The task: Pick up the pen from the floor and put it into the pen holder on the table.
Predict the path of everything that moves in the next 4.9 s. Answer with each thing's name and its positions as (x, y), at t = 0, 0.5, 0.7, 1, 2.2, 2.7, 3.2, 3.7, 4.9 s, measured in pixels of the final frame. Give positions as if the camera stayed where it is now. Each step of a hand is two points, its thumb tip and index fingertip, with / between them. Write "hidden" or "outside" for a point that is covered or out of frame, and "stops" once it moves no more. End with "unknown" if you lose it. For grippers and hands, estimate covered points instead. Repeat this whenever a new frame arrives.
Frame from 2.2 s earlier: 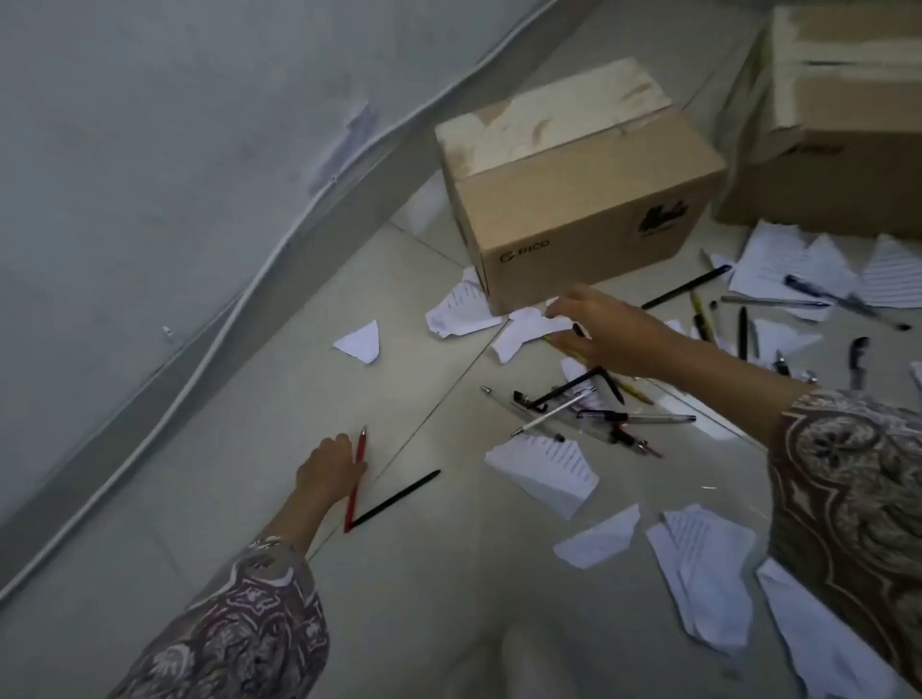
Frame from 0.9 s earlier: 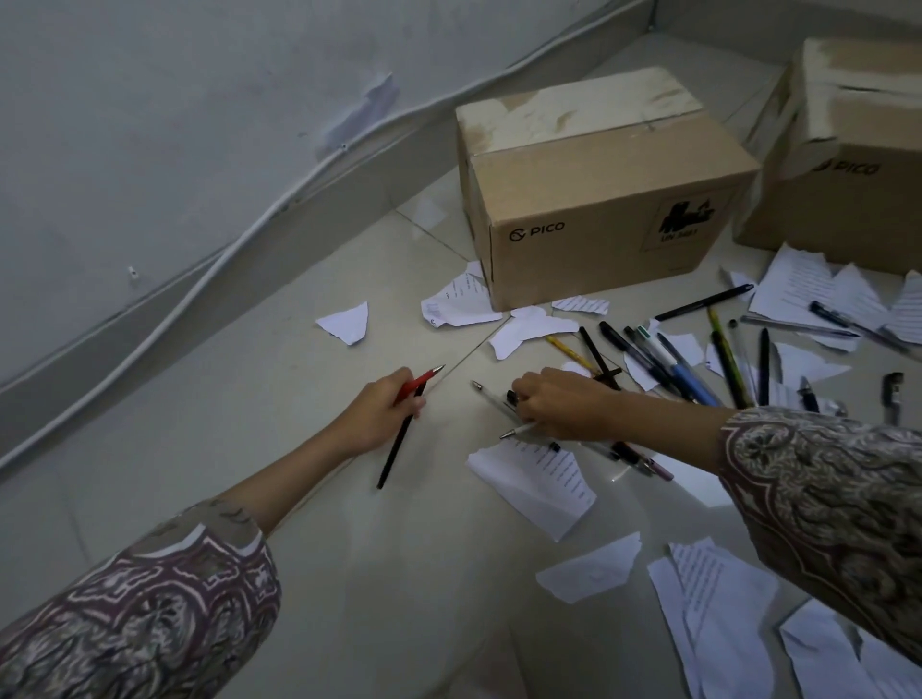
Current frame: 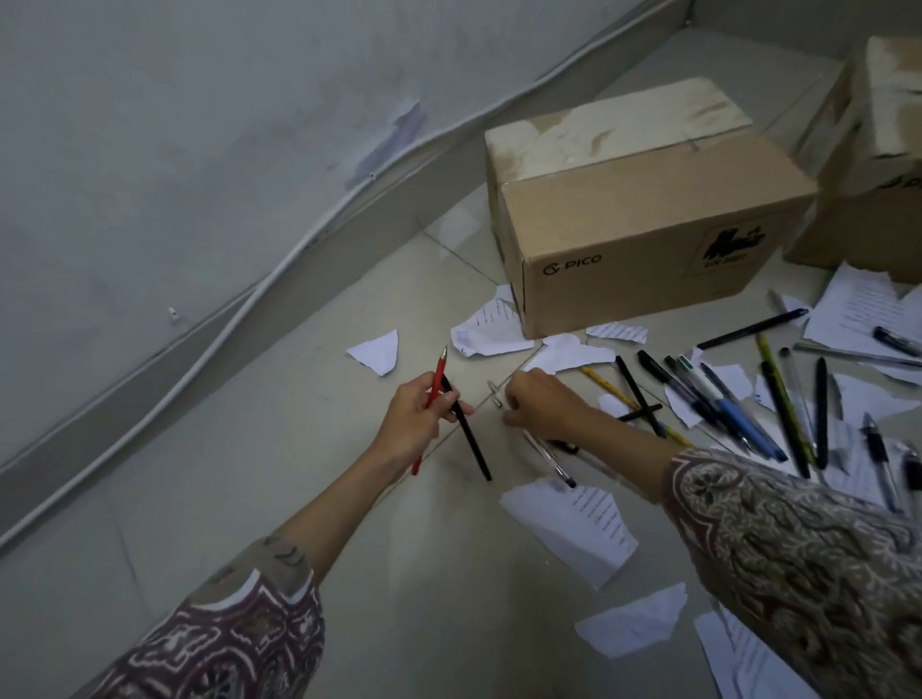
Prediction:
red and black pen pair: (444, 411) (599, 159) outside hidden hidden hidden hidden hidden hidden
white and clear pen pair: (530, 435) (782, 153) hidden hidden hidden hidden hidden hidden hidden
left hand: (452, 391)/(457, 396) (607, 94)/(626, 100) outside unknown
right hand: (508, 410)/(525, 403) (796, 92)/(800, 135) unknown

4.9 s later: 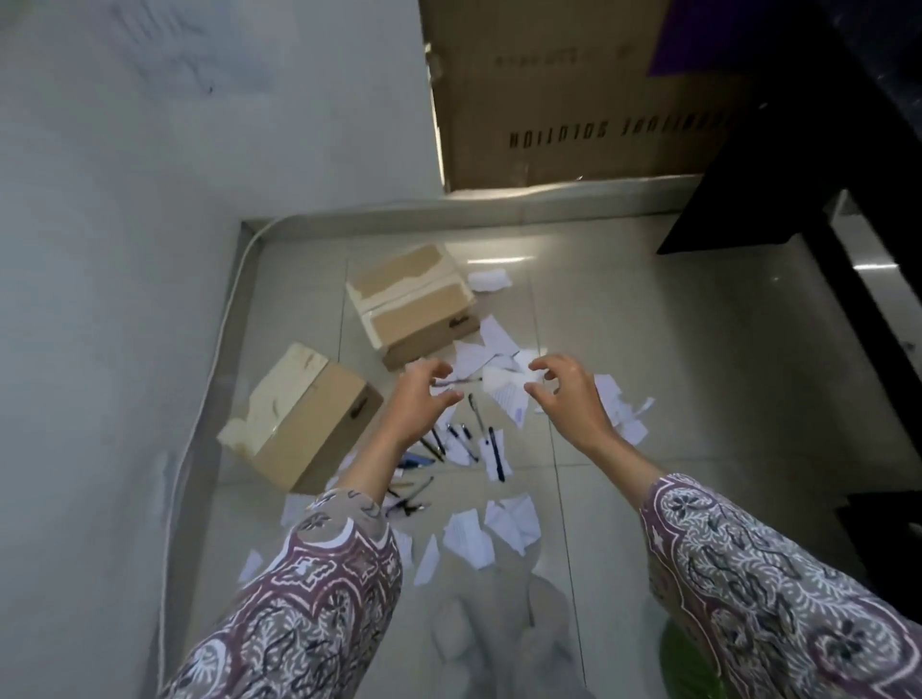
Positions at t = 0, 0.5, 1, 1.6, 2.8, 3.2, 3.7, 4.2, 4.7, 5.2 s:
pair of slim black pens: (378, 499) (378, 499) (378, 499) (384, 484) (353, 502) (339, 521) (330, 527) (362, 469) (407, 401) (491, 268)
clear pens with black caps: (406, 505) (406, 505) (406, 505) (406, 505) (387, 501) (379, 520) (374, 510) (405, 444) (454, 387) (570, 259)
left hand: (462, 388)/(452, 368) (423, 478)/(415, 467) (386, 497)/(384, 483) (389, 497)/(392, 493) (353, 495)/(356, 499) (339, 512)/(344, 516) (333, 513)/(337, 515) (365, 451)/(366, 453) (414, 383)/(421, 390) (503, 255)/(504, 259)
right hand: (529, 384)/(531, 369) (471, 439)/(471, 429) (423, 486)/(420, 476) (409, 485)/(407, 480) (401, 489)/(404, 489) (382, 524)/(386, 520) (374, 516)/(383, 513) (408, 445)/(406, 452) (446, 389)/(441, 394) (555, 270)/(552, 273)

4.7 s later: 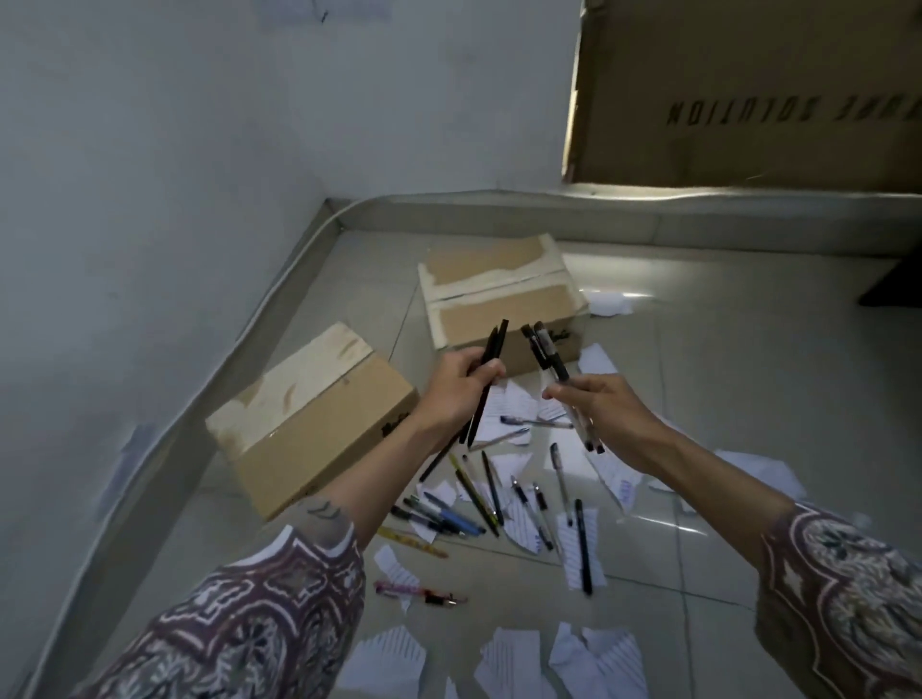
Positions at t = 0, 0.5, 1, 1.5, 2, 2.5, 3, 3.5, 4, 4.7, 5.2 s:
pair of slim black pens: (477, 389) outside hidden hidden hidden hidden hidden hidden hidden hidden hidden
clear pens with black caps: (563, 386) outside hidden hidden hidden hidden hidden hidden hidden hidden hidden
left hand: (496, 362)/(506, 376) outside unknown
right hand: (551, 386)/(539, 394) outside unknown

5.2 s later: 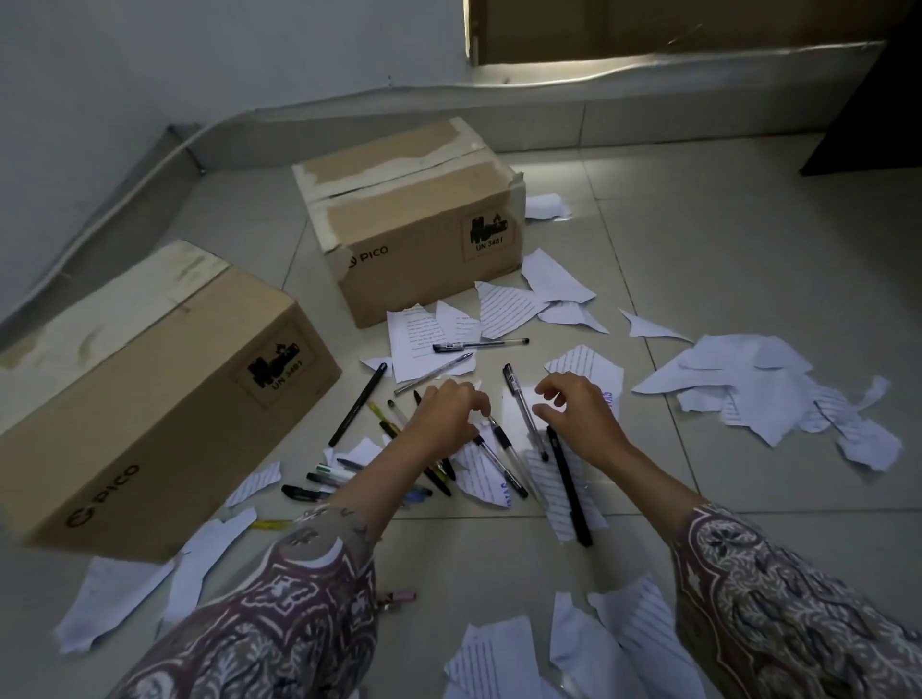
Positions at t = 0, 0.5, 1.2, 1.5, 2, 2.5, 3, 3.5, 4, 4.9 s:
clear pen and silver pen pair: (496, 461) (500, 442) (451, 397) (451, 393) (436, 358) (458, 346) (433, 302) outside hidden hidden
clear gel pens with black grips: (524, 411) (525, 409) (528, 406) (524, 396) (558, 352) (573, 367) (566, 349) outside hidden hidden
left hand: (473, 423)/(485, 406) (472, 428)/(479, 425) (433, 375)/(432, 378) (430, 356)/(426, 368) (437, 319)/(427, 313) (453, 360)/(451, 357) (455, 302)/(447, 302) outside unknown
right hand: (536, 402)/(537, 391) (526, 405)/(528, 404) (523, 391)/(538, 400) (516, 399)/(527, 402) (549, 360)/(557, 367) (567, 374)/(570, 382) (555, 340)/(556, 358) outside unknown

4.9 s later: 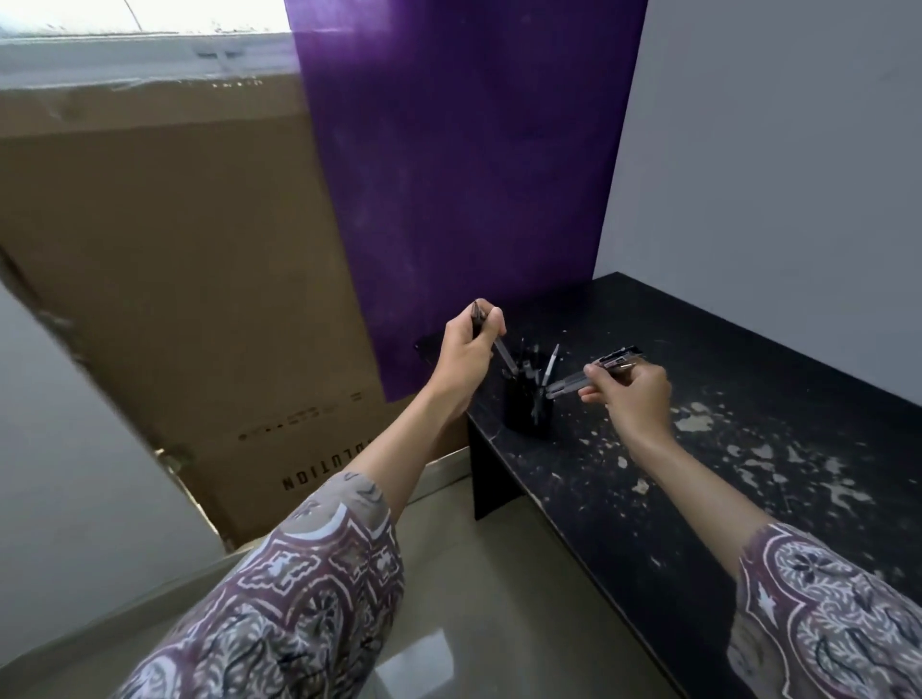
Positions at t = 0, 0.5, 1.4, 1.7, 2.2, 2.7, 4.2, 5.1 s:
clear pen and silver pen pair: (496, 340) (522, 336) hidden hidden hidden hidden hidden hidden
clear gel pens with black grips: (594, 373) (579, 355) hidden hidden hidden hidden hidden hidden
left hand: (497, 310)/(501, 332) (520, 313)/(530, 326) (509, 387)/(486, 372) (459, 442)/(441, 428) (329, 645)/(318, 610) outside outside outside
right hand: (589, 363)/(587, 376) (577, 348)/(574, 356) (543, 378)/(551, 350) (500, 429)/(499, 412) (399, 636)/(401, 608) outside outside outside

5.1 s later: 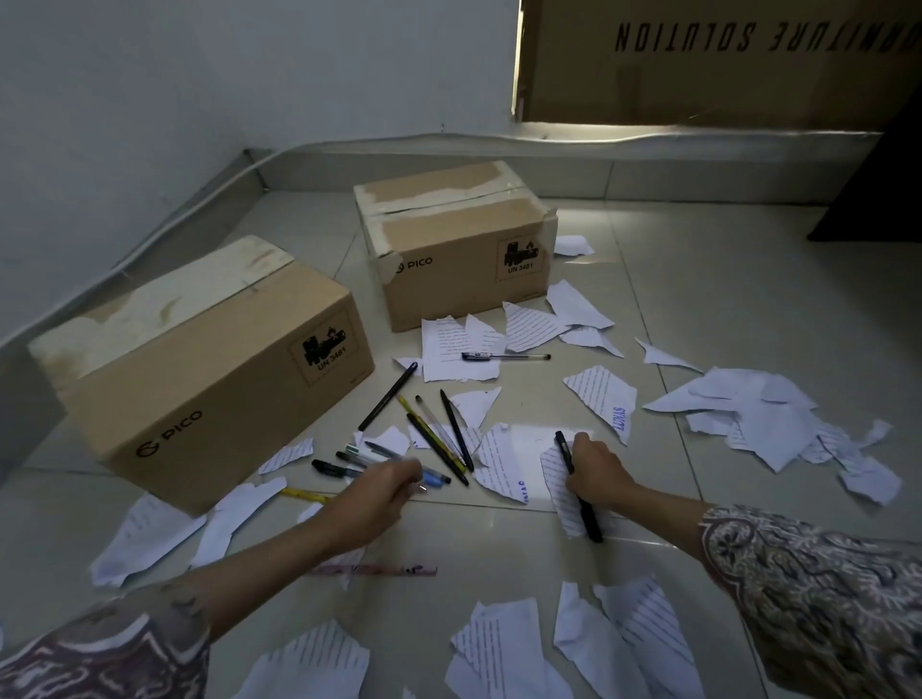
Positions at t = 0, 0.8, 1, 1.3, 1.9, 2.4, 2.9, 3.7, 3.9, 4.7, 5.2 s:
black pen and clear pen pair: (386, 396) (394, 387) (387, 393) (393, 382) (411, 306) outside hidden hidden hidden hidden hidden
thick and thin black pen pair: (578, 486) (483, 411) (460, 423) (468, 402) (537, 347) outside hidden hidden hidden hidden outside
left hand: (416, 477)/(418, 492) (390, 395)/(382, 392) (384, 386)/(376, 384) (402, 386)/(392, 381) (416, 306)/(420, 309) outside unknown
right hand: (576, 472)/(576, 455) (469, 417)/(488, 420) (451, 422)/(468, 421) (454, 398)/(471, 402) (520, 318)/(518, 326) outside unknown

